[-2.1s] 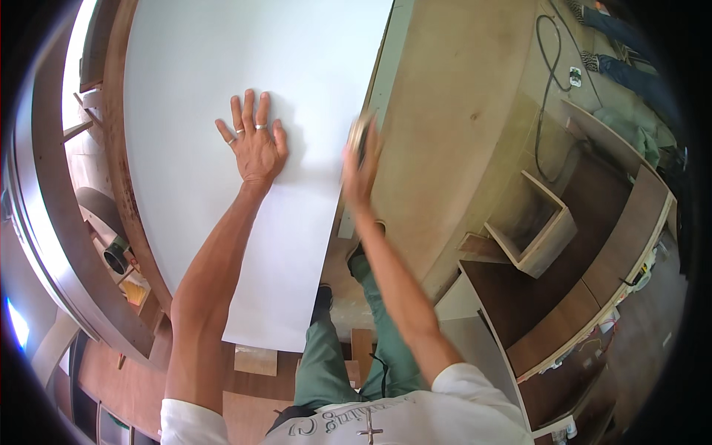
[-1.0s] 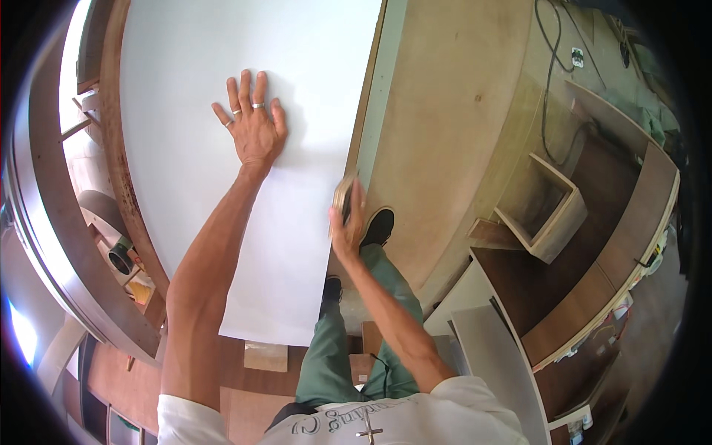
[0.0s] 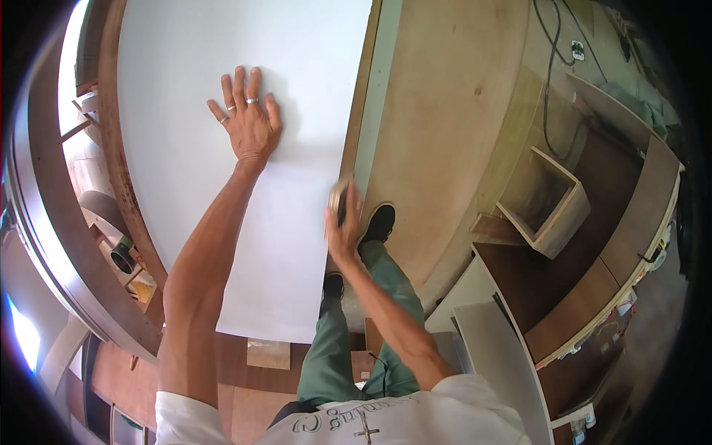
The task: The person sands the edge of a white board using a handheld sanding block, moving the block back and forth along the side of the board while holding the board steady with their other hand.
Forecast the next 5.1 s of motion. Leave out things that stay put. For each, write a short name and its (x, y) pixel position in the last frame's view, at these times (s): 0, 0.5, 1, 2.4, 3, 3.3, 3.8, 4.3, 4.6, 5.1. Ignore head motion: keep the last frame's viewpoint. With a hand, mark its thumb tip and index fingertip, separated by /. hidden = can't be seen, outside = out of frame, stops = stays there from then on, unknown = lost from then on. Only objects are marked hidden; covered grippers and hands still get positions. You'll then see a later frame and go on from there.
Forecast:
wooden sanding block: (338, 202) (355, 218) (386, 173) (393, 82) outside (367, 70) (370, 63) (375, 45) (375, 40) (369, 66)
left hand: (268, 97)/(256, 68) (268, 103)/(257, 73) (275, 107)/(262, 75) (271, 101)/(260, 73) (275, 13)/outside stops
right hand: (329, 194)/(354, 165) (345, 221)/(367, 195) (376, 171)/(398, 144) (390, 71)/(402, 55) outside (357, 45)/(386, 30) (362, 43)/(386, 29) (364, 28)/(390, 17) (365, 29)/(390, 17) (361, 43)/(385, 32)

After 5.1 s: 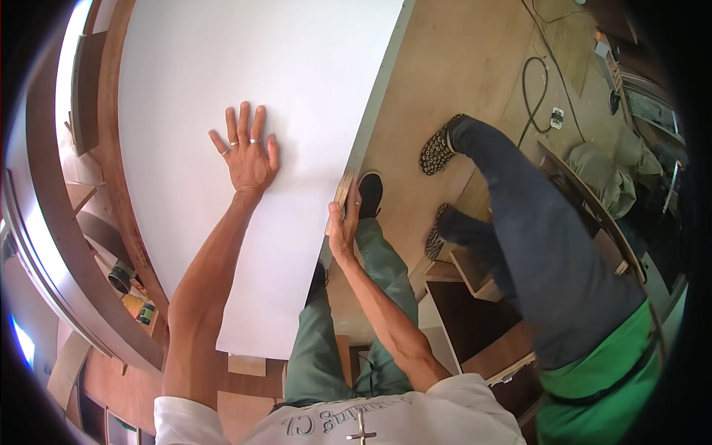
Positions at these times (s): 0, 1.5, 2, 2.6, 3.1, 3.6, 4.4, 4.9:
wooden sanding block: (342, 196) (375, 126) (394, 120) (384, 118) (393, 40) (381, 31) (404, 41) (409, 21)
left hand: (269, 136)/(262, 105) (266, 148)/(259, 116) (263, 140)/(256, 110) (305, 20)/outside (293, 29)/outside (300, 23)/outside (314, 11)/outside unknown
right hand: (337, 178)/(360, 155) (367, 129)/(389, 110) (395, 114)/(411, 96) (385, 118)/(396, 98) (426, 42)/(385, 32) (387, 28)/(374, 12) (396, 34)/(411, 27) (393, 31)/(413, 24)

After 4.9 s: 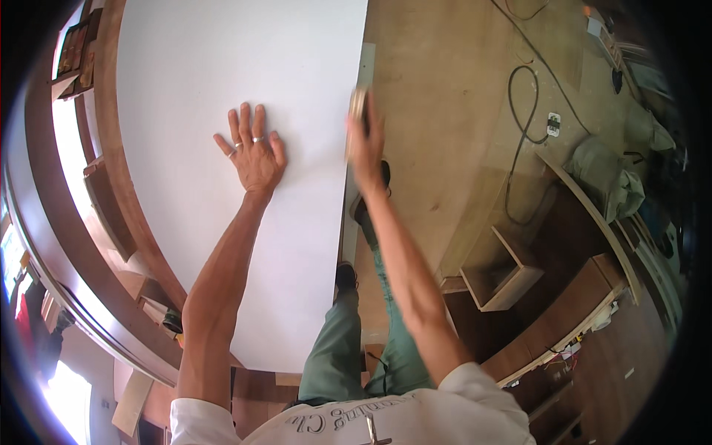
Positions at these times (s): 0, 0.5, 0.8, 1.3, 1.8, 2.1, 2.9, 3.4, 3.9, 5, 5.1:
wooden sanding block: (357, 115) (360, 101) (349, 196) (353, 155) (363, 107) (351, 171) (349, 173) (353, 147) (358, 97) (396, 172) (394, 168)
right hand: (342, 139)/(364, 112) (345, 138)/(366, 113) (339, 181)/(361, 154) (342, 149)/(366, 122) (350, 134)/(363, 114) (340, 158)/(364, 131) (340, 155)/(363, 130) (344, 145)/(365, 121) (343, 117)/(369, 90) (393, 170)/(406, 143) (393, 162)/(404, 133)

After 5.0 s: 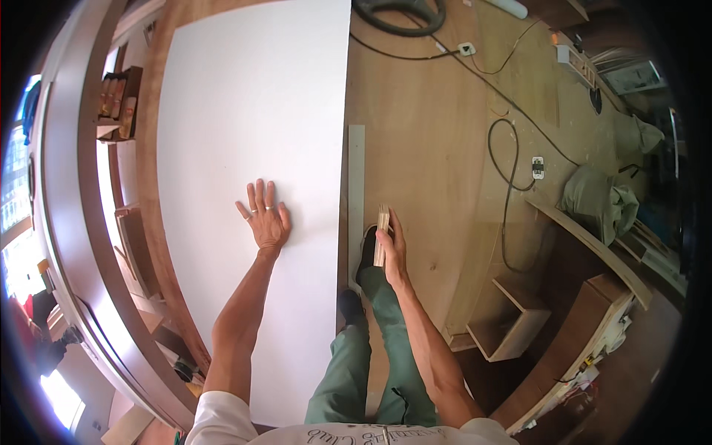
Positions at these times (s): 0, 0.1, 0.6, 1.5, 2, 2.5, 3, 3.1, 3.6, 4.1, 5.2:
wooden sanding block: (382, 234) (378, 229) (344, 237) (355, 84) (356, 88) (355, 118) (351, 133) (350, 128) (354, 100) (357, 83) (354, 120)
left hand: (279, 205)/(270, 182) (278, 203)/(269, 179) (283, 106)/(277, 88) (288, 108)/(279, 85) unknown
right hand: (377, 231)/(390, 209) (375, 224)/(386, 200) (333, 247)/(349, 222) (343, 101)/(361, 88) (345, 105)/(363, 90) (344, 116)/(365, 101) (342, 116)/(363, 99) (343, 113)/(364, 98) (342, 102)/(365, 88) (342, 99)/(365, 86) (345, 131)/(364, 111)

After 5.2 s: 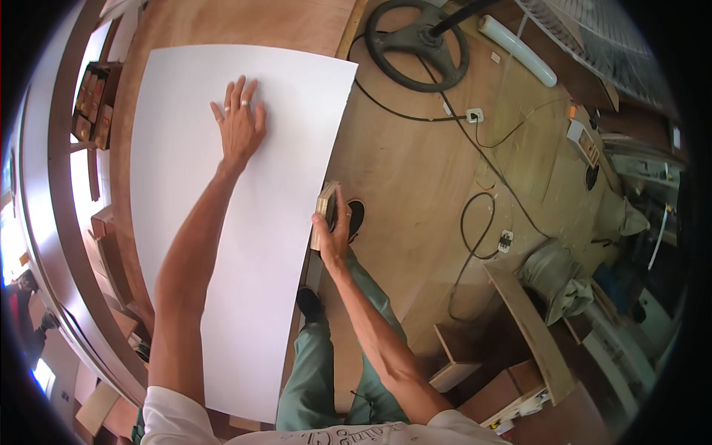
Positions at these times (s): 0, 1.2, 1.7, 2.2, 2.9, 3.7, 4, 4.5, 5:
wooden sanding block: (325, 211) (364, 114) (370, 85) (359, 127) (367, 92) (358, 123) (374, 126) (352, 127) (359, 87)
right hand: (313, 226)/(338, 199) (357, 108)/(366, 100) (357, 108)/(373, 99) (352, 114)/(373, 99) (357, 95)/(372, 88) (353, 105)/(364, 100) (372, 126)/(374, 118) (349, 124)/(359, 113) (348, 93)/(367, 83)

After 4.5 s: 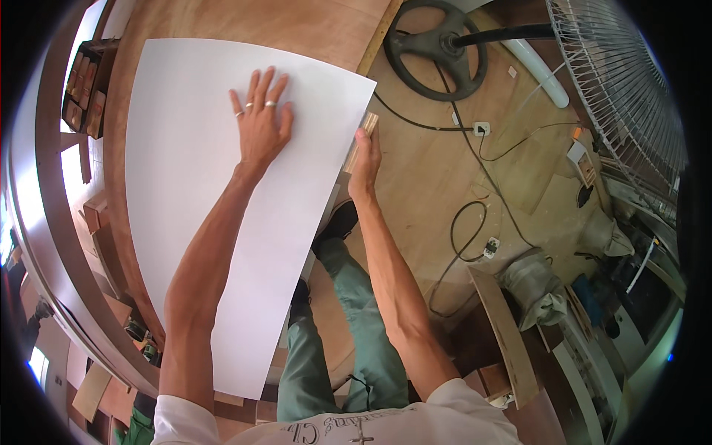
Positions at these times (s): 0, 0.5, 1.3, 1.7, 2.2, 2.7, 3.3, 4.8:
wooden sanding block: (362, 140) (376, 103) (379, 108) (375, 120) (361, 146) (376, 110) (371, 125) (378, 103)
left hand: (287, 104)/(285, 75) (309, 104)/(314, 74) stops
right hand: (360, 140)/(370, 124) (365, 112)/(384, 97) (366, 122)/(380, 109) (365, 120)/(379, 107) (363, 124)/(381, 110) (366, 122)/(380, 109) (369, 115)/(379, 102) (370, 103)/(386, 90)

